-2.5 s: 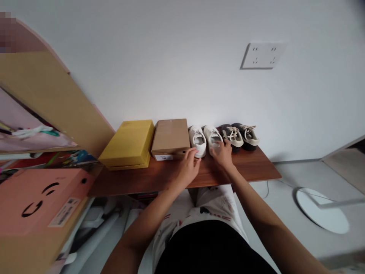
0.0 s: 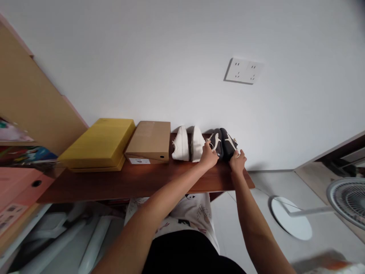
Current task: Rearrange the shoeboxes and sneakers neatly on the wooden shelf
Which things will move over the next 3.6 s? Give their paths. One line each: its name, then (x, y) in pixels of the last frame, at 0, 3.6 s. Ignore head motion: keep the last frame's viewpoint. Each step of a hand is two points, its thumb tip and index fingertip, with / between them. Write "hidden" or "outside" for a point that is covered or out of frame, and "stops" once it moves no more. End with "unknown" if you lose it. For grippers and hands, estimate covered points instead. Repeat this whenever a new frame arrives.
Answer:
left hand: (217, 152)/(210, 141) (71, 157)/(66, 155)
right hand: (237, 152)/(241, 152) (105, 155)/(112, 156)

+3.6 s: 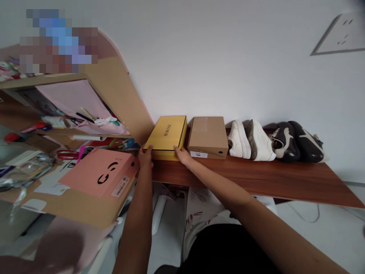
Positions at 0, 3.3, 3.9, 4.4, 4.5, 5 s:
left hand: (152, 145)/(148, 144) (192, 143)/(188, 140) (211, 152)/(202, 144) (243, 153)/(231, 145) (243, 152)/(233, 145) (245, 154)/(244, 144)
right hand: (173, 146)/(175, 146) (220, 145)/(218, 141) (249, 153)/(247, 148) (259, 156)/(267, 150) (257, 155)/(264, 151) (259, 156)/(261, 148)

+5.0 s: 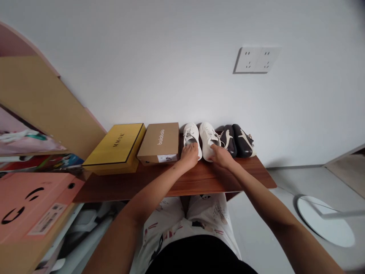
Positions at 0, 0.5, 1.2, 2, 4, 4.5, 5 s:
yellow shoebox: (115, 148) (115, 148) (115, 148) (115, 148) (113, 149) (107, 139) (117, 147)
brown cardboard shoebox: (160, 143) (160, 143) (160, 143) (160, 143) hidden (156, 148) (167, 147)
black and beige sneaker: (227, 141) (227, 141) (228, 141) (227, 141) (220, 146) stops
left hand: (198, 158)/(196, 149) (196, 159)/(198, 152) (226, 157)/(222, 144) (232, 157)/(234, 152) (108, 162)/(105, 166) (110, 171)/(105, 168) (116, 177)/(119, 173)
right hand: (210, 159)/(211, 151) (208, 159)/(206, 152) (244, 149)/(248, 145) (245, 156)/(244, 150) unknown

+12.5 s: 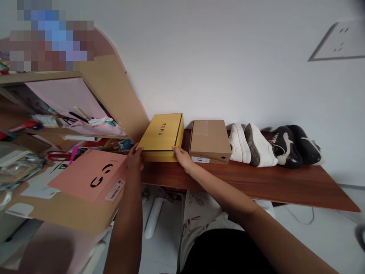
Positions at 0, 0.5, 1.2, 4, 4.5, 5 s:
brown cardboard shoebox: (210, 140) (210, 140) (210, 140) (204, 132) (204, 138) (203, 139)
left hand: (143, 147)/(139, 144) (146, 149)/(143, 146) (191, 156)/(187, 149) (191, 147)/(186, 146) (190, 148)/(186, 146) (192, 150)/(184, 147)
right hand: (173, 147)/(173, 147) (173, 151)/(175, 150) (230, 145)/(231, 139) (226, 143)/(223, 139) unknown

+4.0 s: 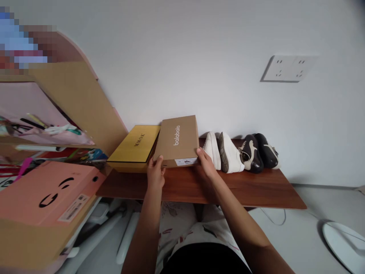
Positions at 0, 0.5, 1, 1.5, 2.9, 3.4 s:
white sneaker: (230, 154) (230, 154) (230, 154) (229, 153) (224, 149) (223, 151)
left hand: (163, 156)/(159, 155) (164, 157)/(160, 155) (165, 160)/(158, 156) (211, 166)/(203, 157) (211, 167)/(213, 158) (214, 167)/(216, 156)

